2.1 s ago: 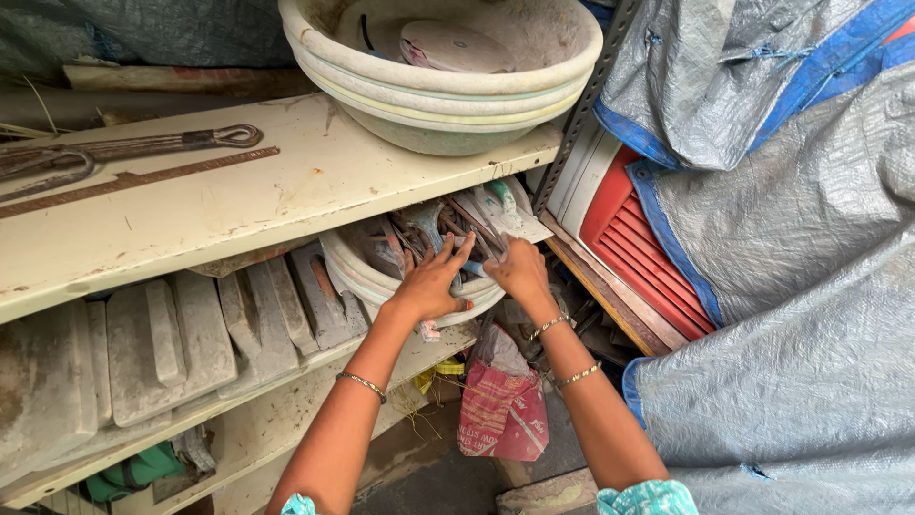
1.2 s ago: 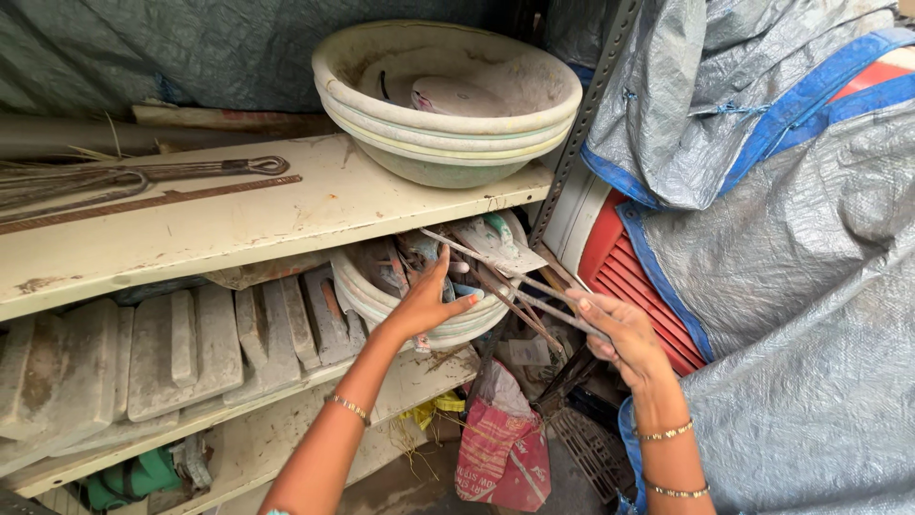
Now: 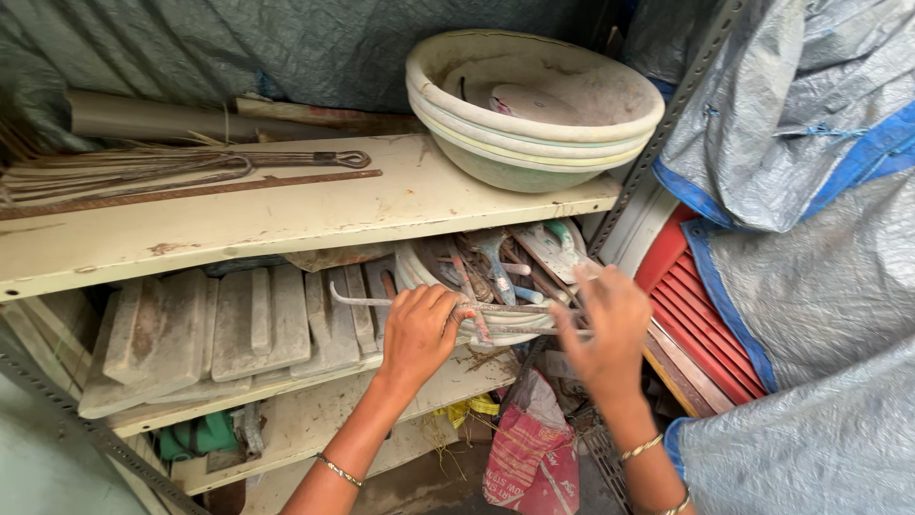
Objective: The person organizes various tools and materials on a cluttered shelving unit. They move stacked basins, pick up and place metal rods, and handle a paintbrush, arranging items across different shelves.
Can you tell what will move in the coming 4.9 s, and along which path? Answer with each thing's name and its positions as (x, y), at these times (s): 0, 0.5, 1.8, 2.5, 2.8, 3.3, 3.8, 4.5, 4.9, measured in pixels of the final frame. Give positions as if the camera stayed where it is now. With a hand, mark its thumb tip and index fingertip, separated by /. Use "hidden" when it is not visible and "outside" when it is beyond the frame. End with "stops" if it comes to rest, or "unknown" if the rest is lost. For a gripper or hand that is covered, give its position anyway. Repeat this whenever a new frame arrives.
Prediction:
gray U-shaped hooked metal rod: (469, 308) (451, 314) (298, 246) (210, 181) (202, 181) (204, 183) (193, 180) (190, 186) (181, 183)
left hand: (466, 311)/(456, 300) (441, 320)/(430, 311) (248, 267)/(243, 234) (154, 193)/(70, 139) (163, 209)/(88, 155) (183, 210)/(119, 177) (175, 209)/(110, 177) (168, 211)/(109, 180) (149, 208)/(112, 189)
right hand: (552, 308)/(582, 270) (510, 344)/(504, 304) (351, 271)/(330, 230) (266, 201)/(252, 164) (241, 191)/(232, 157) (245, 195)/(235, 161) (237, 187)/(218, 153) (243, 176)/(223, 164) (226, 181)/(203, 169)

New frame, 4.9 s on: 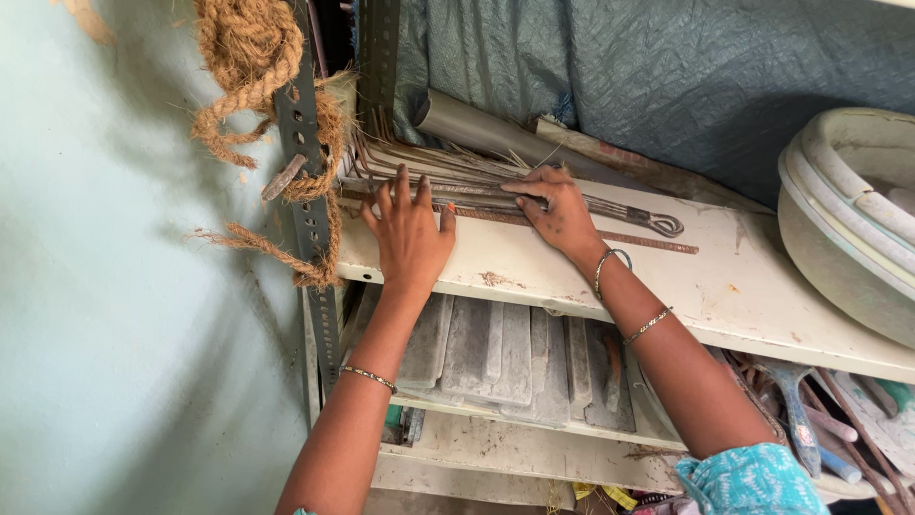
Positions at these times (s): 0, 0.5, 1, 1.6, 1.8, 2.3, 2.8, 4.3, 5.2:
bent rusty metal rod: (891, 495) (891, 495) (891, 495) (891, 495) (891, 495) (830, 450) (834, 450) (795, 459) (613, 348)
left hand: (445, 209)/(421, 179) (445, 198)/(427, 166) (471, 215)/(465, 171) (724, 440)/(747, 385) (777, 499)/(794, 431) (812, 501)/(810, 436) (780, 480)/(788, 438) (809, 477)/(781, 452) (613, 376)/(589, 360)
right hand: (517, 204)/(503, 187) (582, 170)/(565, 150) (634, 291)/(626, 259) (778, 452)/(800, 418) (833, 497)/(866, 467) outside outside outside (761, 428)/(767, 414)

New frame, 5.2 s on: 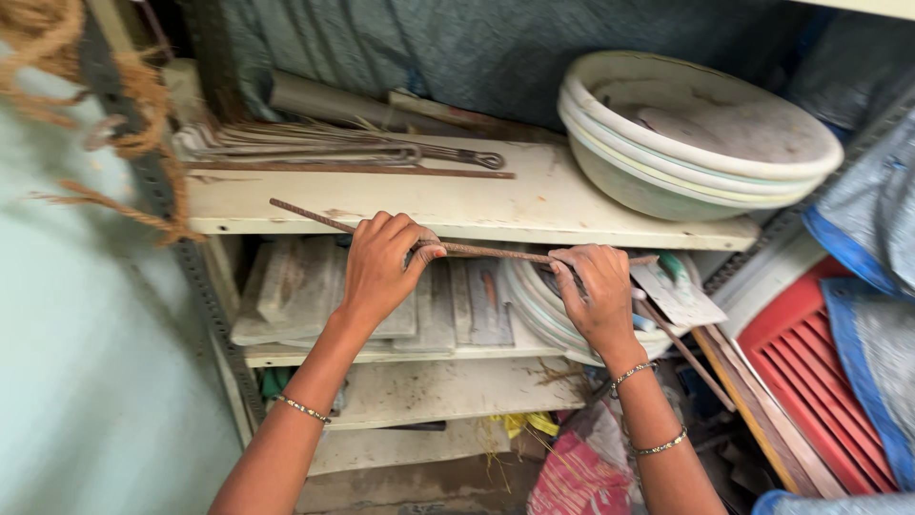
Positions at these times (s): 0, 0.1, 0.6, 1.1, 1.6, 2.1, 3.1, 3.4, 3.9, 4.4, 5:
bent rusty metal rod: (465, 249) (449, 237) (401, 200) (392, 198) (391, 197) (393, 198) (349, 175) stops
long rusty rod with paint flecks: (683, 351) (683, 351) (683, 351) (683, 351) (683, 351) (683, 351) (683, 351) (683, 351) (683, 351) (667, 312) (682, 314)
left hand: (445, 251)/(429, 246) (423, 240)/(408, 233) (347, 197)/(336, 191) (339, 191)/(327, 186) (319, 190)/(327, 185) (320, 188)/(329, 186) (435, 196)/(430, 160) (532, 253)/(548, 224) (610, 311)/(627, 281) (638, 318)/(639, 292) (631, 305)/(628, 290)
right hand: (555, 267)/(557, 256) (529, 253)/(531, 244) (444, 198)/(444, 191) (424, 187)/(428, 179) (425, 182)/(427, 176) (432, 183)/(427, 177) (505, 209)/(515, 183) (576, 246)/(584, 221) (671, 327)/(678, 309) (675, 351)/(679, 334) (693, 362)/(695, 347)

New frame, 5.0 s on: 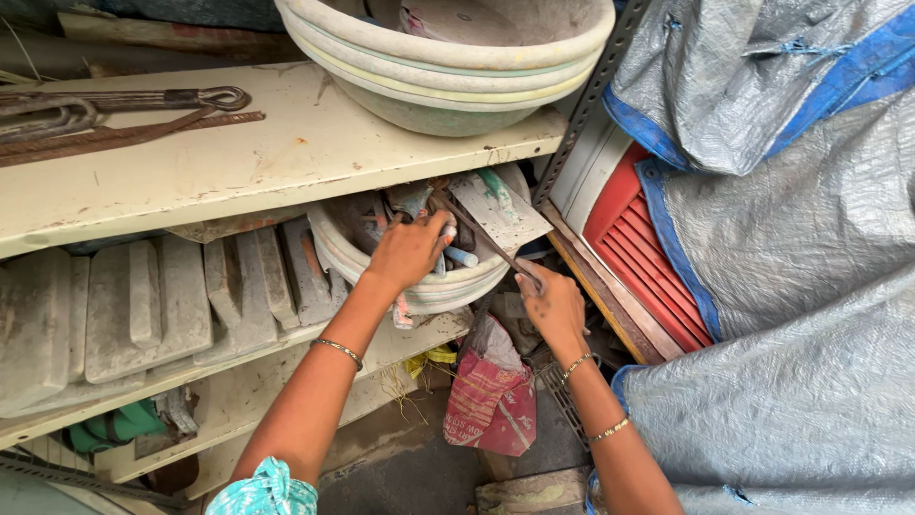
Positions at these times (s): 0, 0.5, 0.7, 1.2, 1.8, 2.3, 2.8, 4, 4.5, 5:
long rusty rod with paint flecks: (486, 239) (528, 271) (549, 284) (608, 303) (645, 324) (700, 365) (649, 338) (60, 295) outside (10, 188)
left hand: (449, 235)/(443, 219) (450, 234)/(442, 216) (459, 240)/(446, 221) (532, 283)/(543, 252) (576, 303)/(593, 305) (645, 350)/(651, 348) (614, 334)/(614, 317) (179, 275)/(172, 255) (63, 223)/(53, 206) outside
right hand: (518, 279)/(520, 261) (565, 324)/(568, 307) (583, 336)/(586, 319) (647, 357)/(653, 340) (697, 412)/(709, 389) (682, 389)/(693, 373) (648, 350)/(657, 332) (247, 277)/(242, 255) (121, 219)/(120, 201) (55, 196)/(64, 182)

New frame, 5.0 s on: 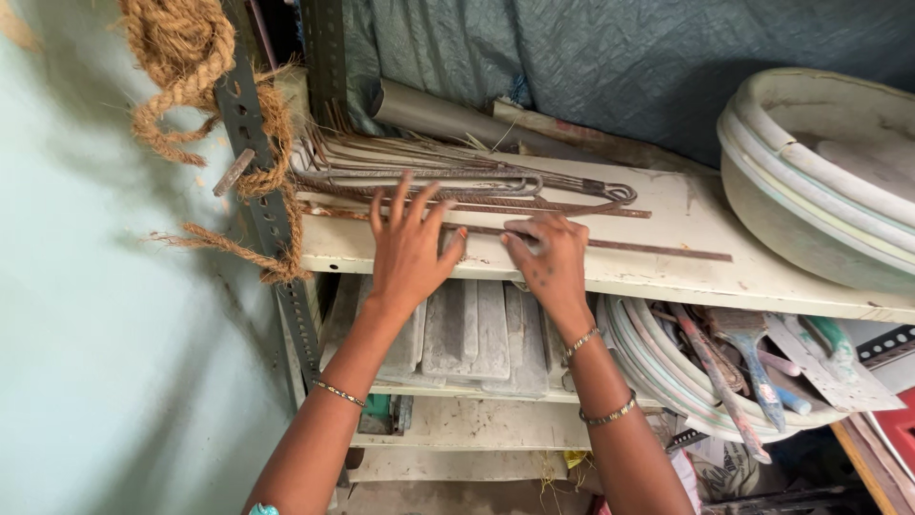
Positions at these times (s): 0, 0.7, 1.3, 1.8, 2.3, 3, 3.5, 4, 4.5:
long rusty rod with paint flecks: (508, 233) (478, 219) (478, 219) (475, 212) (478, 211) (475, 203) (438, 195) stops
left hand: (461, 230)/(448, 205) (439, 231)/(428, 210) (439, 229)/(430, 212) (441, 228)/(433, 201) (442, 225)/(437, 201) (446, 228)/(436, 184) (445, 222)/(435, 179) (667, 400)/(694, 362) (687, 435)/(711, 419)
right hand: (503, 239)/(508, 230) (476, 218)/(476, 210) (481, 220)/(476, 213) (477, 216)/(477, 206) (484, 216)/(480, 206) (496, 208)/(491, 190) (588, 283)/(589, 258) (722, 394)/(724, 370) (737, 431)/(738, 408)

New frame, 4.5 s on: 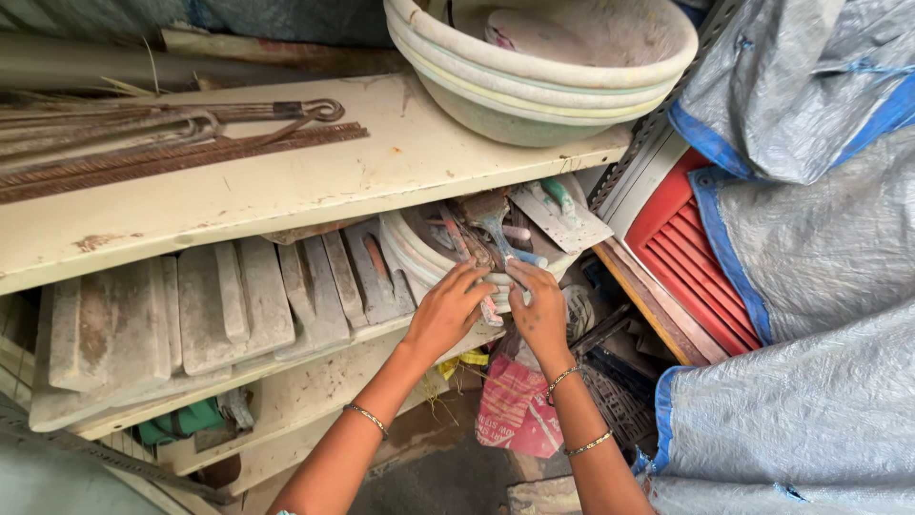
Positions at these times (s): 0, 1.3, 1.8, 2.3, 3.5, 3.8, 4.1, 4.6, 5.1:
blue-handled paintbrush: (497, 232) (494, 227) (502, 224) (505, 226) (496, 217) (494, 213) (495, 216) (506, 227) (505, 229)
left hand: (478, 310)/(489, 288) (465, 300)/(466, 282) (462, 298)/(463, 280) (454, 302)/(470, 283) (466, 305)/(470, 289) stops
right hand: (514, 288)/(509, 269) (496, 258)/(506, 250) (527, 270)/(531, 263) (533, 259)/(538, 246) (517, 256)/(512, 251) (512, 250)/(510, 246) (497, 256)/(495, 252) (513, 277)/(511, 268) (508, 280)/(504, 269)

